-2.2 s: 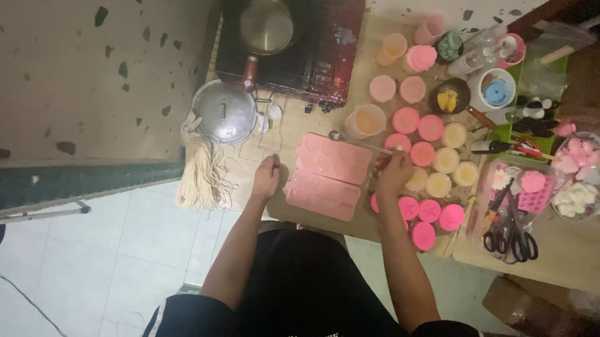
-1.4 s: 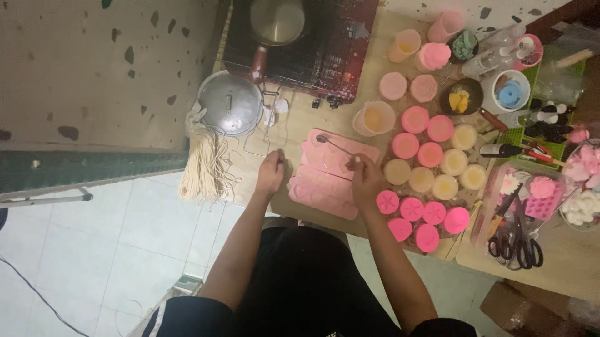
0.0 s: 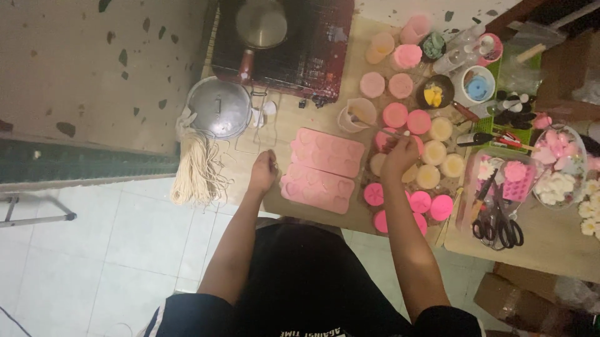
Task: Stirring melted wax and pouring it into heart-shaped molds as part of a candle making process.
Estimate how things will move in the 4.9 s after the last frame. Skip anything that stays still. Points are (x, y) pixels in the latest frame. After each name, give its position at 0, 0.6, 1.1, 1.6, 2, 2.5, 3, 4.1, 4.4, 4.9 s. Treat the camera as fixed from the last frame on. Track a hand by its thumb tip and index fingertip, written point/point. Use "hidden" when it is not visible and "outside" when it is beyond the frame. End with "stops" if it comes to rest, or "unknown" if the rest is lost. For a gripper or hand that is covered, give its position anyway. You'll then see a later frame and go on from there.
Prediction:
long metal spoon: (377, 127) (375, 141) (344, 150) (335, 154) (361, 143) (371, 121) (379, 125) (321, 145) (318, 139) (322, 136)
left hand: (271, 165)/(273, 159) (272, 165)/(273, 159) (271, 167)/(273, 160) (271, 167)/(271, 160) (270, 165)/(271, 158) (266, 175)/(265, 174) (243, 211)/(241, 205) (257, 234)/(253, 227) stops
right hand: (407, 133)/(397, 136) (410, 150)/(401, 152) (369, 160)/(362, 161) (348, 173)/(348, 168) (393, 159)/(382, 162) (387, 125)/(385, 124) (414, 135)/(405, 138) (340, 150)/(336, 148) (337, 146)/(332, 143) (339, 144)/(336, 141)

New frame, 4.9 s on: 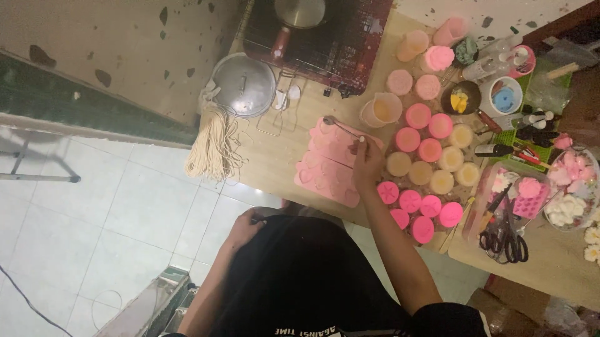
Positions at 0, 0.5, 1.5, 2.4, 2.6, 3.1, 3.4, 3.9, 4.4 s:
long metal spoon: (346, 130) (346, 133) (363, 135) (415, 131) (417, 132) (438, 142) (407, 155) (394, 163) (426, 133)
left hand: (264, 222)/(261, 217) (264, 222)/(261, 217) (260, 221)/(262, 219) (264, 308)/(271, 281) (280, 330)/(275, 311) (298, 322)/(297, 308) (300, 325)/(298, 312) (299, 327)/(307, 317) (298, 323)/(306, 316)
right hand: (363, 139)/(359, 137) (362, 146)/(359, 142) (386, 148)/(378, 149) (423, 141)/(422, 134) (432, 137)/(427, 133) (468, 149)/(457, 150) (434, 155)/(423, 158) (412, 171)/(405, 165) (452, 143)/(444, 144)

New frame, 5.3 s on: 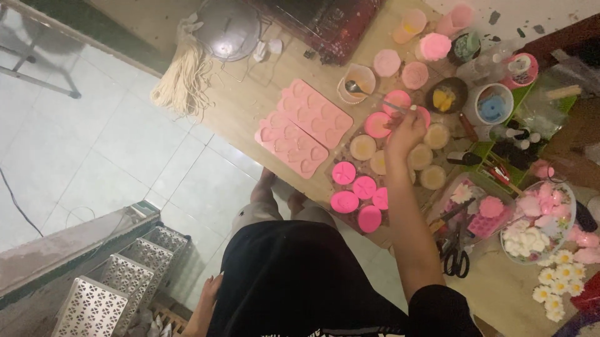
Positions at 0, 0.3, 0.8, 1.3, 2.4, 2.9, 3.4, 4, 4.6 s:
long metal spoon: (381, 99) (360, 117) (338, 130) (345, 126) (384, 96) (352, 129) (342, 132) (371, 92) (388, 102)
right hand: (415, 107)/(405, 108) (393, 122)/(384, 126) (358, 141)/(355, 137) (369, 137)/(364, 133) (420, 101)/(409, 103) (379, 130)/(370, 136) (362, 142)/(358, 139) (388, 94)/(382, 93) (426, 108)/(415, 107)

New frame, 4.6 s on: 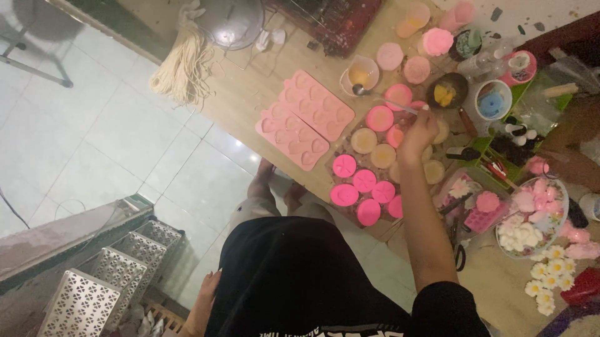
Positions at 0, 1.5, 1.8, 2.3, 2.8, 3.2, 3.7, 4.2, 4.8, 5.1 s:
long metal spoon: (389, 101) (387, 110) (383, 90) (387, 95) (375, 122) (363, 123) (391, 92) (383, 93) (378, 120) (372, 126)
left hand: (226, 275)/(231, 268) (219, 266)/(225, 266) (218, 267)/(229, 265) (215, 265)/(229, 265) (223, 275)/(229, 264) (219, 266)/(230, 267) (216, 265)/(224, 268) (216, 267)/(225, 265) (219, 262)/(226, 267) (217, 261)/(228, 266)
right hand: (425, 108)/(415, 107) (421, 121)/(410, 122) (411, 104)/(402, 102) (423, 103)/(414, 104) (401, 131)/(393, 132) (380, 141)/(377, 136) (419, 106)/(409, 103) (414, 99)/(405, 100) (412, 129)/(403, 127) (401, 131)/(390, 135)

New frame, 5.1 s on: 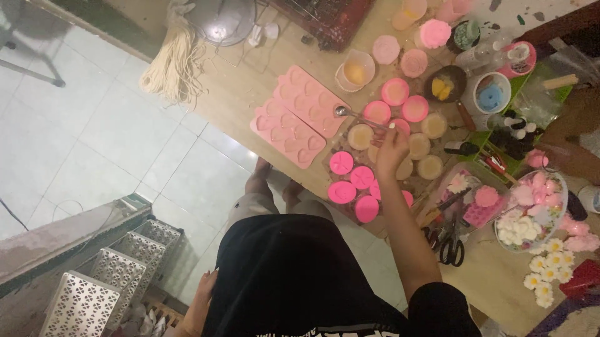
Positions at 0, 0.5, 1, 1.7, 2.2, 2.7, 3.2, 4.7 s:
long metal spoon: (365, 121) (363, 127) (341, 140) (340, 142) (342, 136) (379, 76) (375, 77) (318, 141)
left hand: (216, 263)/(228, 266) (217, 266)/(227, 266) (222, 268)/(228, 266) (217, 267)/(228, 266) (227, 270)/(228, 260) (236, 292)/(236, 279) (238, 284)/(239, 272) (233, 288)/(233, 273)
right hand: (395, 125)/(384, 129) (392, 133)/(383, 135) (359, 159)/(356, 151) (353, 158)/(352, 152) (357, 156)/(355, 149) (408, 106)/(397, 107) (402, 76)/(392, 80) (336, 156)/(334, 149)

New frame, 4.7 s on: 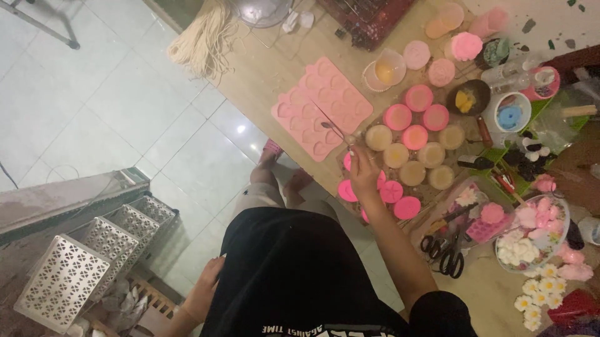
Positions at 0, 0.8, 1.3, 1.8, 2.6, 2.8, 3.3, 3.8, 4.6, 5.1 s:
long metal spoon: (339, 137) (403, 78) (402, 84) (406, 86) (368, 111) (366, 111) (360, 111) (367, 113) (389, 77) (407, 84)
right hand: (355, 154)/(354, 146) (425, 88)/(417, 86) (425, 85)/(416, 89) (441, 96)/(429, 95) (401, 116)/(389, 118) (396, 117)/(386, 119) (382, 122)/(378, 117) (396, 125)/(386, 124) (407, 78)/(402, 88) (440, 94)/(429, 93)

